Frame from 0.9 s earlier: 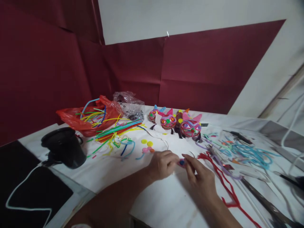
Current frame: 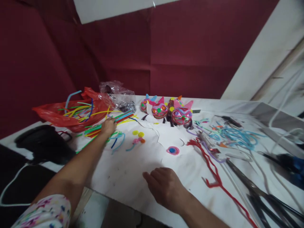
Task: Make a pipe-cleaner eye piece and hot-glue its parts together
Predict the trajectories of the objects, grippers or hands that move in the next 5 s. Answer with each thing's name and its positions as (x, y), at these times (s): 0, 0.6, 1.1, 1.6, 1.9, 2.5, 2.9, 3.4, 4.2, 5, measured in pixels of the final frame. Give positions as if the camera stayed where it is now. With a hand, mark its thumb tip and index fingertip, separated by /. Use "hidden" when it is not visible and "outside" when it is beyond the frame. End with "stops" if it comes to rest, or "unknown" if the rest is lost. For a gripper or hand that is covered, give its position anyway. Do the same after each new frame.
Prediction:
short dark pink pipe cleaner: hidden hidden hidden hidden (138, 130) (160, 151) (163, 147) (160, 160) (151, 160) (152, 159)
left hand: (115, 123)/(115, 121) (116, 129)/(118, 128) (109, 125)/(112, 123) (111, 120)/(111, 122) (134, 131)/(135, 132) (159, 153)/(157, 156) (165, 151)/(160, 151) (160, 157)/(158, 160) (119, 125)/(121, 122) (111, 118)/(110, 117)
right hand: (148, 178)/(144, 178) (148, 179)/(142, 180) (148, 178)/(142, 180) (150, 175)/(144, 177) (158, 159)/(154, 151) (162, 153)/(160, 158) (167, 150)/(168, 153) (159, 159)/(162, 162) (159, 162)/(157, 167) (158, 162)/(157, 167)

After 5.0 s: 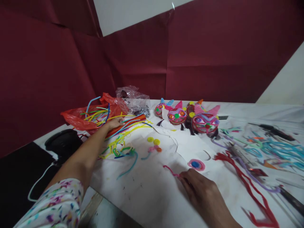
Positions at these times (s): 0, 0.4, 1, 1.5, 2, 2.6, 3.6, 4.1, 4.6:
short dark pink pipe cleaner: (172, 172) (171, 172) (165, 178) (163, 182) (163, 183) (163, 182) (165, 183) (163, 178) (163, 179)
right hand: (181, 178)/(178, 182) (181, 178)/(178, 183) (178, 182)/(177, 192) (176, 184)/(174, 194) (175, 185)/(174, 194) (175, 184)/(174, 193) (179, 184)/(175, 194) (173, 182)/(174, 188) (174, 181)/(175, 189)

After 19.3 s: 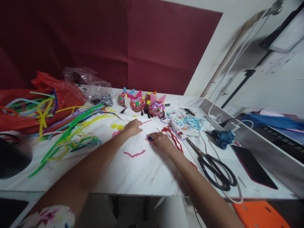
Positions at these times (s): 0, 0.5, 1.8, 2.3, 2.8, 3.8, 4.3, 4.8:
pink and blue pipe-cleaner eye: (150, 138) (153, 139) (157, 129) (143, 140) (149, 140) (156, 141) (162, 141) (149, 136)
long light pink pipe cleaner: (144, 122) hidden (104, 152) hidden hidden (134, 168) (134, 160) (134, 153)
white paper cutout: (150, 129) (148, 129) (148, 144) (140, 143) (144, 146) (149, 143) (148, 146) (142, 142)
left hand: (142, 130)/(143, 126) (140, 120)/(138, 117) (135, 128)/(133, 127) (127, 122)/(128, 122) (122, 117)/(122, 120) (132, 164)/(134, 166) unknown
right hand: (151, 142)/(148, 137) (152, 141)/(152, 136) (157, 132)/(160, 123) (143, 144)/(147, 131) (150, 142)/(154, 131) (156, 144)/(161, 133) (163, 143)/(167, 132) (150, 137)/(154, 126)

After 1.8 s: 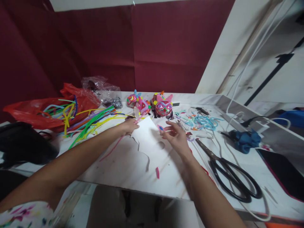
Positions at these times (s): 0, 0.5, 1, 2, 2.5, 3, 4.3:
pink and blue pipe-cleaner eye: (161, 129) (148, 139) (154, 139) (160, 141) (166, 140) (154, 135) (155, 138)
long light pink pipe cleaner: (112, 149) hidden hidden (138, 165) (139, 158) (139, 151) hidden
left hand: (141, 127)/(138, 127) (133, 122)/(135, 122) (129, 118)/(129, 120) (137, 162)/(139, 164) unknown
right hand: (160, 131)/(165, 123) (147, 142)/(152, 131) (154, 141)/(158, 130) (160, 143)/(166, 133) (167, 142)/(172, 131) (155, 136)/(159, 126) (156, 141)/(154, 133)

